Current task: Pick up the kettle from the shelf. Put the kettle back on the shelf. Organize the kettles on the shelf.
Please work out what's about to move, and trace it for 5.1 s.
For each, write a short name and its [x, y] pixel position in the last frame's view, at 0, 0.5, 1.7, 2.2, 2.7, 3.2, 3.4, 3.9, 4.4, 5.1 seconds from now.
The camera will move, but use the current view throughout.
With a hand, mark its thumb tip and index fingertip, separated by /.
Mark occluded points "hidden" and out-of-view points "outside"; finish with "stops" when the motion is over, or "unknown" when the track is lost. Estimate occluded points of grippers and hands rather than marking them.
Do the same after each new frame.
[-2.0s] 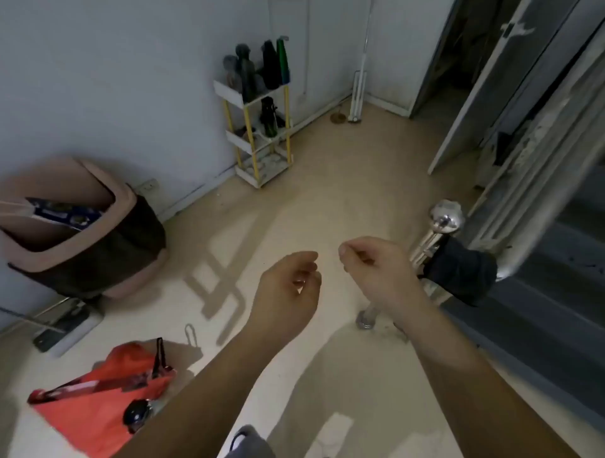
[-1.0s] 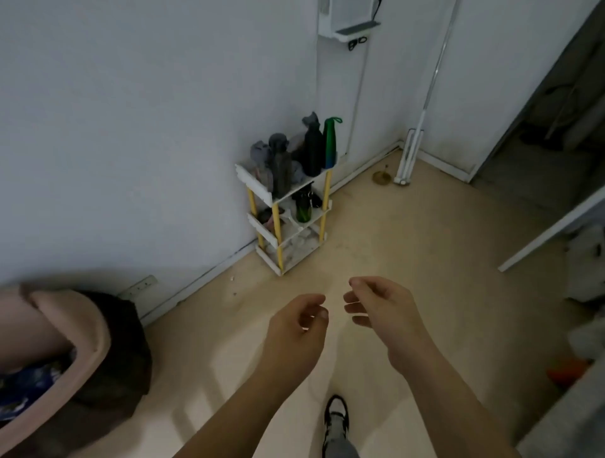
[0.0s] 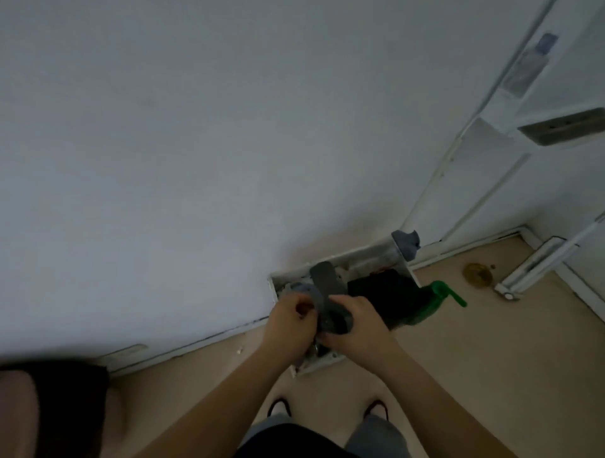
smoky square bottle with dark cap and strap: [331, 323] [320, 335] [356, 258] [316, 249] [296, 272] stops
clear shaker bottle with gray lid: [301, 295] [299, 297] [286, 288] [286, 304] [297, 313] [302, 313] [304, 314] [304, 308] [306, 313] [306, 316]
left hand: [311, 309]/[316, 309] [320, 293]/[292, 277] [303, 273]/[275, 253] [294, 280]/[266, 265] [308, 305]/[294, 293] [318, 312]/[300, 297] [324, 312]/[302, 306] [327, 307]/[295, 301] [325, 316]/[297, 300] [356, 307]/[350, 297]
right hand: [315, 336]/[326, 305] [317, 347]/[317, 319] [358, 225]/[371, 223] [304, 220]/[319, 216] [283, 271]/[293, 255] [285, 256]/[287, 253] [283, 251]/[286, 249] [289, 257]/[289, 254] [320, 272]/[320, 273] [389, 260]/[381, 258]

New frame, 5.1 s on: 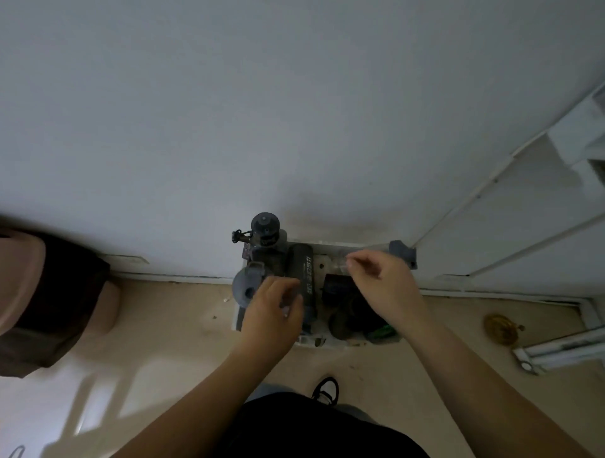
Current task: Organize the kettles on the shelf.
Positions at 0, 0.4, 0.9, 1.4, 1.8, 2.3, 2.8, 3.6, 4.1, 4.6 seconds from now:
dark gray shaker bottle with white lettering: [302, 276] [302, 276] [302, 276] [302, 276] [302, 276] [300, 283] [298, 290] [375, 251] [370, 254] [355, 264]
tall black bottle: [344, 321] [344, 321] [360, 311] [349, 315] [297, 338] [260, 328] [244, 331] [317, 254] [315, 255] [308, 254]
green bottle with loop strap: [380, 331] [402, 324] [397, 317] [403, 316] [390, 320] stops
left hand: [298, 298]/[298, 285] [354, 339]/[350, 339] [377, 332]/[360, 289] [367, 336]/[355, 298] [316, 339]/[296, 313] [277, 338]/[257, 303] [259, 342]/[245, 303] [331, 262]/[324, 230] [319, 251]/[320, 226] [322, 251]/[311, 223]
right hand: [349, 262]/[343, 258] [372, 335]/[384, 302] [384, 330]/[384, 311] [387, 324]/[391, 292] [319, 310]/[320, 304] [279, 295]/[295, 316] [281, 314]/[309, 316] [370, 267]/[393, 224] [366, 278]/[379, 229] [346, 290]/[366, 223]

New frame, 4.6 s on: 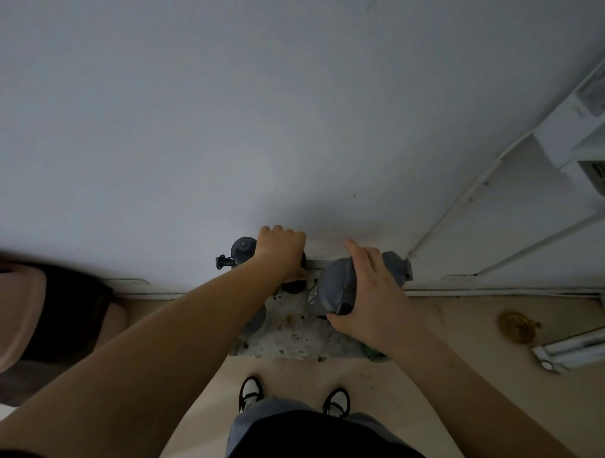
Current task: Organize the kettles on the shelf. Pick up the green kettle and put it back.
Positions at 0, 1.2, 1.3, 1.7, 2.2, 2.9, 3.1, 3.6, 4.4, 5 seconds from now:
clear shaker bottle with gray lid: [253, 319] [247, 307] [246, 307] [247, 306] [247, 307] [246, 306] [246, 307] [242, 312] stops
dark gray shaker bottle with white lettering: [335, 288] [289, 300] [288, 300] [287, 307] stops
short black tumbler: [346, 308] [346, 308] [346, 308] [346, 308] [346, 308] [346, 308] [346, 308] [346, 308] [349, 303] [377, 309]
green bottle with loop strap: [373, 352] [373, 352] [373, 352] [373, 352] [373, 352] [373, 352] [373, 352] [377, 339] [436, 304] [458, 296]
left hand: [307, 271]/[295, 242] [252, 323]/[237, 297] [251, 324]/[236, 298] [251, 324]/[235, 299] [250, 325]/[233, 300] [247, 326]/[234, 298] [248, 323]/[233, 295] [342, 344]/[342, 327] [371, 330]/[379, 294] [396, 330]/[375, 283]
right hand: [327, 316]/[344, 244] [266, 323]/[290, 287] [264, 322]/[289, 286] [281, 328]/[276, 284] [267, 298]/[308, 288] [266, 283]/[300, 290] [274, 279]/[303, 283] [363, 339]/[383, 318] [421, 298]/[439, 304] [442, 289]/[461, 288]

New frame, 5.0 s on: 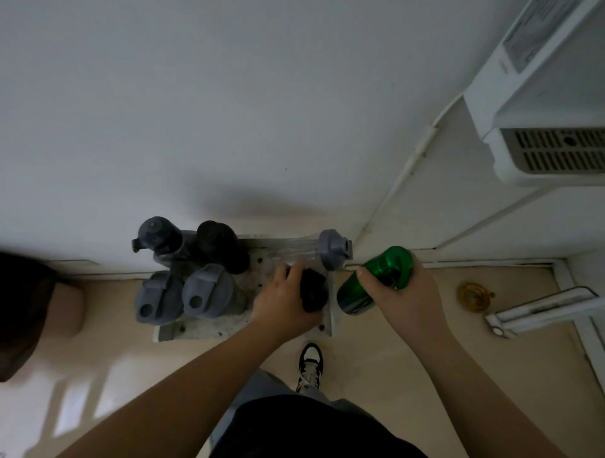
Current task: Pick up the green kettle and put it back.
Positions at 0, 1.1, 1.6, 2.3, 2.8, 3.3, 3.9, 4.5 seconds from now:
short black tumbler: [311, 290] [259, 293] [254, 288] stops
green bottle with loop strap: [375, 280] [305, 273] [304, 271] [394, 243] [387, 233] [282, 233] [254, 241] [253, 246]
clear shaker bottle with gray lid: [311, 251] [311, 251] [311, 251] [335, 253] [334, 234] [300, 289] [292, 295] [313, 258]
left hand: [323, 313]/[306, 263] [274, 319]/[268, 288] [270, 309]/[271, 280] [334, 270]/[338, 225] [355, 253]/[330, 203] [322, 303]/[281, 273] [312, 313]/[274, 272] [323, 273]/[300, 241]
right hand: [361, 271]/[379, 271] [288, 280]/[297, 256] [288, 278]/[296, 252] [380, 235]/[396, 225] [372, 220]/[387, 215] [268, 234]/[276, 220] [240, 250]/[253, 219] [301, 249]/[306, 254]

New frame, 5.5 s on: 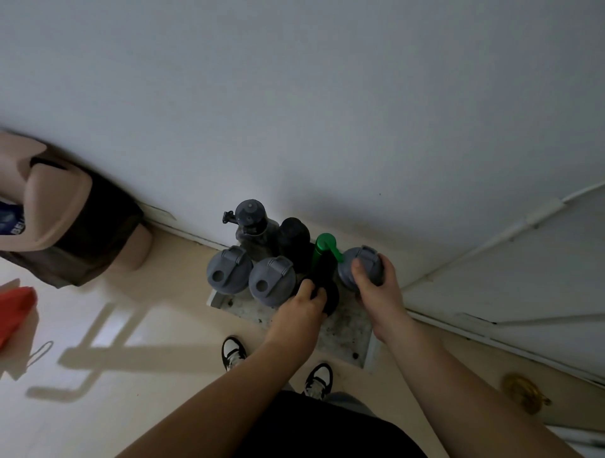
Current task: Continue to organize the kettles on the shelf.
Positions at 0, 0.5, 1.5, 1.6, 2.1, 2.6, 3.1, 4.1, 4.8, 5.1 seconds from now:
clear shaker bottle with gray lid: [231, 271] [231, 271] [231, 271] [231, 271] [231, 271] [234, 268] [236, 268] [215, 272] stops
short black tumbler: [322, 295] [321, 299] [316, 292] [316, 292] [313, 299] [310, 297] [307, 294] [318, 298] [301, 300] [305, 305]
left hand: [318, 315]/[320, 293] [312, 317]/[321, 294] [277, 291]/[276, 264] [279, 291]/[275, 264] [280, 296]/[276, 266] [225, 281]/[225, 256] [224, 293]/[234, 262] [252, 315]/[282, 296] [272, 306]/[286, 285] [280, 288]/[294, 262]
right hand: [353, 259]/[374, 251] [357, 260]/[380, 259] [312, 317]/[312, 316] [320, 324]/[311, 308] [319, 322]/[312, 298] [252, 307]/[276, 274] [262, 294]/[265, 269] [314, 314]/[324, 281] [312, 306]/[326, 291] [338, 295]/[350, 288]

